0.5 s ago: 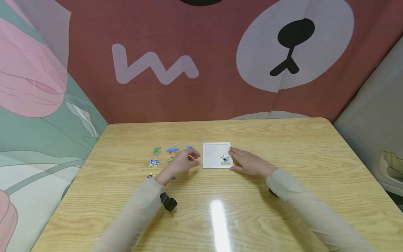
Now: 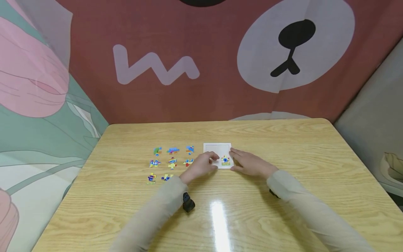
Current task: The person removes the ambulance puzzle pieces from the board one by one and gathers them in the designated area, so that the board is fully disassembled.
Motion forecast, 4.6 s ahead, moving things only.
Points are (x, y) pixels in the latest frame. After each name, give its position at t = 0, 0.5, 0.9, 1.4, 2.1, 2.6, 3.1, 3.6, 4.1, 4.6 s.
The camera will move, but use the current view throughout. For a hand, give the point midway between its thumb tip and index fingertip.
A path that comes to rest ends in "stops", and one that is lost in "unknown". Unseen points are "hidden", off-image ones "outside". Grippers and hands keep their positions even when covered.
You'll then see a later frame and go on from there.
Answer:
yellow corner puzzle piece with blue wheel: (225, 161) (225, 161) (226, 161) (226, 160) (226, 161) (225, 162) (218, 162) (203, 163) (189, 168) hidden
left hand: (220, 164) (227, 161) (229, 162) (228, 161) (228, 156) (226, 156) (219, 157) (204, 159) (191, 164) unknown

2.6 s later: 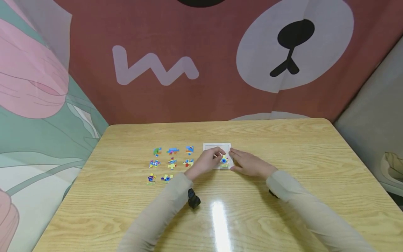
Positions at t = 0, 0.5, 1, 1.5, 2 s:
yellow corner puzzle piece with blue wheel: (224, 162) (217, 162) (203, 163) (189, 169) hidden
left hand: (226, 156) (219, 157) (204, 160) (191, 165) unknown

